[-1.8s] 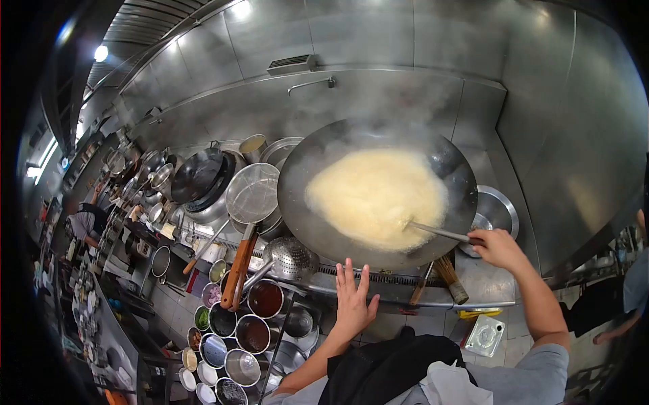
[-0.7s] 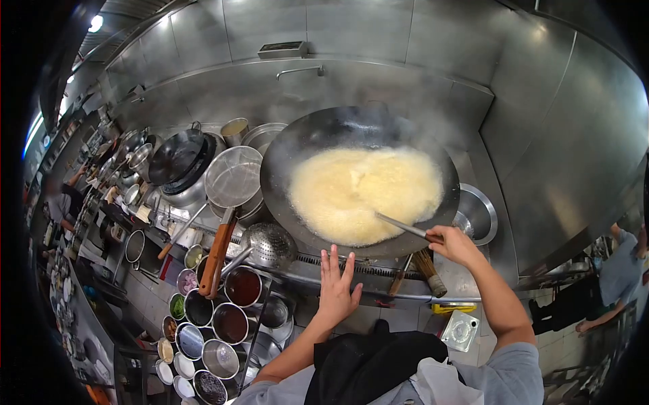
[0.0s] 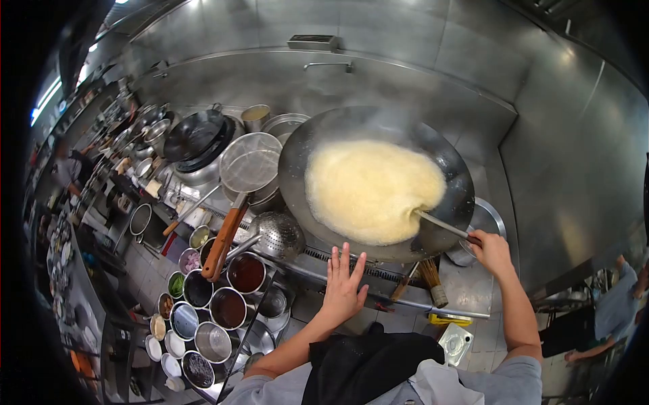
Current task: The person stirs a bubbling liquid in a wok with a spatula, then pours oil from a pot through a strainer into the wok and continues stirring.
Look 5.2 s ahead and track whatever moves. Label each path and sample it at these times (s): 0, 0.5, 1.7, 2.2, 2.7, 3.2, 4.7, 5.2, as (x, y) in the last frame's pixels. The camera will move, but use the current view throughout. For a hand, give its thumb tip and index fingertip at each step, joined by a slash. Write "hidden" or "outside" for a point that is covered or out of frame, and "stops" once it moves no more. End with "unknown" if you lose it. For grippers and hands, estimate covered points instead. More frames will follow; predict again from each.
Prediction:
long-handled metal spatula: (444, 226) (405, 174) (395, 217) (396, 175) (403, 226) (449, 241) (448, 249) (378, 203)
left hand: (365, 286)/(363, 252) (366, 284)/(364, 252) (348, 294)/(348, 280) (352, 293)/(345, 294) (365, 290)/(364, 258) (365, 290)/(363, 255) (361, 286)/(359, 260) (308, 309)/(306, 298)
right hand: (472, 244)/(472, 234) (426, 193)/(427, 185) (426, 233)/(426, 222) (415, 194)/(418, 185) (427, 247)/(428, 236) (482, 262)/(482, 252) (485, 268)/(484, 256) (404, 220)/(405, 211)

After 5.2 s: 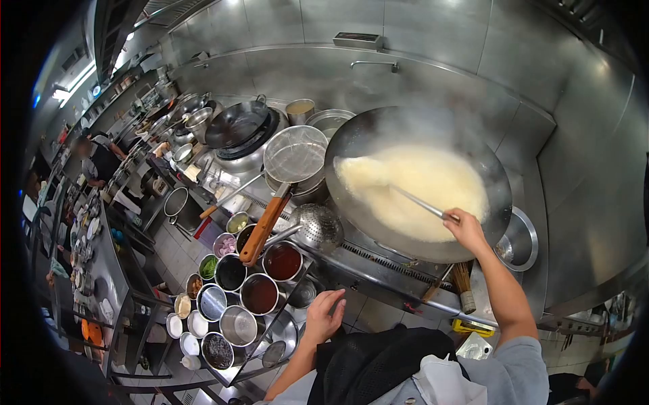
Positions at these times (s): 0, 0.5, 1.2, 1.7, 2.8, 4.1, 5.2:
long-handled metal spatula: (422, 202) (441, 184) (442, 253) (495, 246) (495, 244) (505, 259) (505, 256)
left hand: (344, 300)/(344, 290) (317, 296)/(316, 286) (402, 290)/(410, 258) (406, 282)/(409, 252) (413, 275)/(418, 248) (399, 280)/(408, 255) (392, 280)/(404, 254)
right hand: (445, 222)/(446, 213) (455, 201)/(458, 192) (473, 285)/(477, 274) (496, 302)/(499, 293) (497, 298)/(494, 296) (487, 297)/(484, 299) (534, 301)/(539, 281)

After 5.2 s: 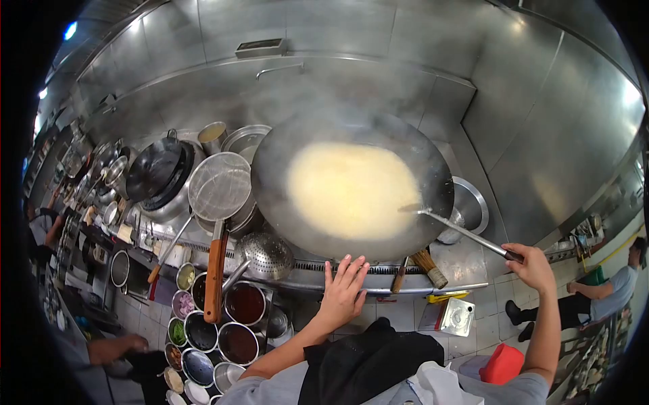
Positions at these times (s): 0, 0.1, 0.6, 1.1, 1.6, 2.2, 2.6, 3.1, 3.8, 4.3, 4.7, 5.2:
long-handled metal spatula: (467, 233) (466, 240) (412, 204) (375, 168) (418, 201) (420, 236) (366, 201) (371, 188) (421, 238) (443, 196) (400, 169) (422, 188)
left hand: (364, 291)/(367, 263) (363, 289)/(366, 262) (371, 289)/(367, 260) (369, 296)/(362, 272) (386, 348)/(390, 316) (373, 282)/(370, 254) (377, 292)/(370, 259) (374, 293)/(369, 259) unknown
right hand: (509, 264)/(507, 245) (511, 260)/(507, 243) (433, 218)/(430, 206) (399, 185)/(397, 176) (445, 214)/(439, 205) (461, 248)/(454, 234) (389, 214)/(387, 204) (400, 203)/(398, 197) (463, 250)/(458, 237) (470, 207)/(470, 197) (422, 179)/(421, 171) (451, 198)/(449, 190)

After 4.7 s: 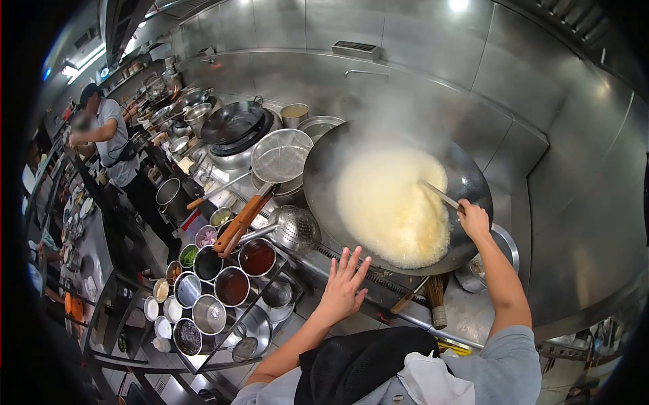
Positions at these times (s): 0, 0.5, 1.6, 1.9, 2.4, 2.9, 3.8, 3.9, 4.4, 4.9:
long-handled metal spatula: (441, 194) (455, 219) (406, 213) (404, 189) (414, 234) (439, 268) (433, 191) (440, 197) (484, 241) (447, 251)
left hand: (365, 290)/(369, 256) (368, 285)/(372, 255) (363, 289)/(370, 257) (357, 289)/(368, 258) (353, 289)/(368, 259) (356, 291)/(367, 261) (358, 286)/(356, 262) (366, 285)/(363, 260) (369, 281)/(369, 256) (394, 306)/(400, 296)
right hand: (459, 211)/(461, 203) (479, 239)/(480, 230) (428, 232)/(428, 222) (424, 212)/(426, 204) (435, 259)/(439, 248) (474, 301)/(476, 287) (452, 209)/(452, 202) (461, 212)/(461, 207) (514, 262)/(514, 249) (481, 269)/(478, 259)

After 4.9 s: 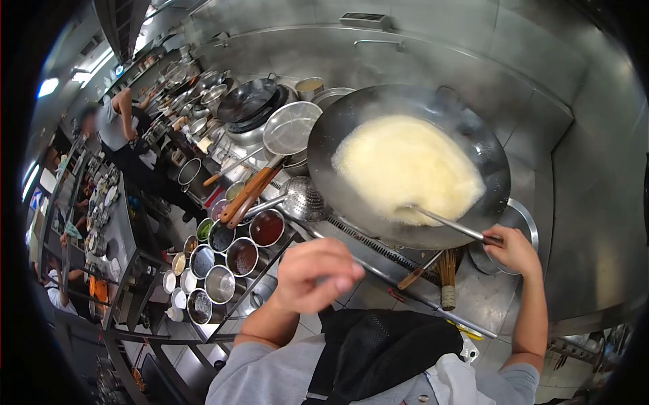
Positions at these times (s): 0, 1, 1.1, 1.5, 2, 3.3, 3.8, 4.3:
long-handled metal spatula: (451, 225) (422, 179) (421, 186) (415, 220) (469, 225) (469, 240) (408, 207) (414, 151)
left hand: (350, 278)/(357, 266) (140, 332)/(88, 288) (139, 332)/(98, 250) (334, 228)/(345, 209) (365, 256)/(372, 226) (364, 257)/(368, 224) (359, 256)/(366, 224) (358, 257)/(364, 225)
right hand: (488, 248)/(486, 236) (439, 199)/(443, 191) (437, 203)/(442, 196) (441, 251)/(447, 239) (491, 259)/(494, 246) (494, 274)/(497, 259) (431, 231)/(434, 222) (427, 173)/(431, 169)

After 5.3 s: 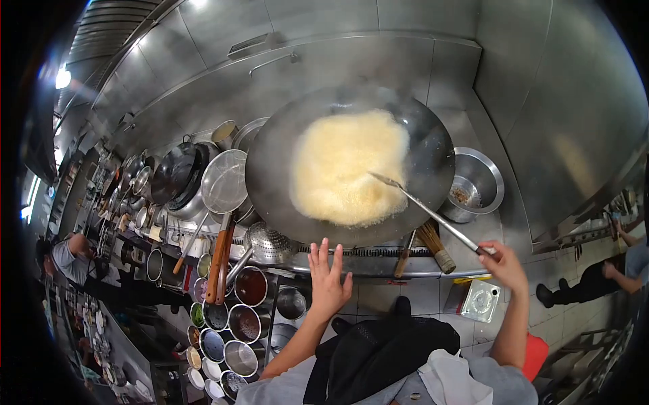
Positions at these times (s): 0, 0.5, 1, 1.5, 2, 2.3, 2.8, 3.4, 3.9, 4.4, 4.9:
long-handled metal spatula: (434, 215) (435, 213) (442, 216) (462, 186) (387, 149) (377, 153) (403, 205) (357, 225) (347, 156) (378, 191) (390, 233)
left hand: (349, 272)/(340, 243) (349, 265)/(342, 241) (349, 261)/(344, 241) (347, 260)/(343, 242) (346, 263)/(342, 242) (344, 267)/(341, 244) (334, 274)/(337, 253) (328, 283)/(327, 255) (338, 282)/(331, 251) (341, 279)/(331, 249) unknown
right hand: (479, 257)/(479, 245) (462, 268)/(457, 266) (492, 243)/(487, 228) (493, 192)/(490, 186) (414, 160)/(409, 154) (401, 165)/(400, 160) (443, 233)/(442, 218) (394, 244)/(393, 229) (373, 171)/(373, 161) (405, 203)/(403, 191) (437, 252)/(431, 235)

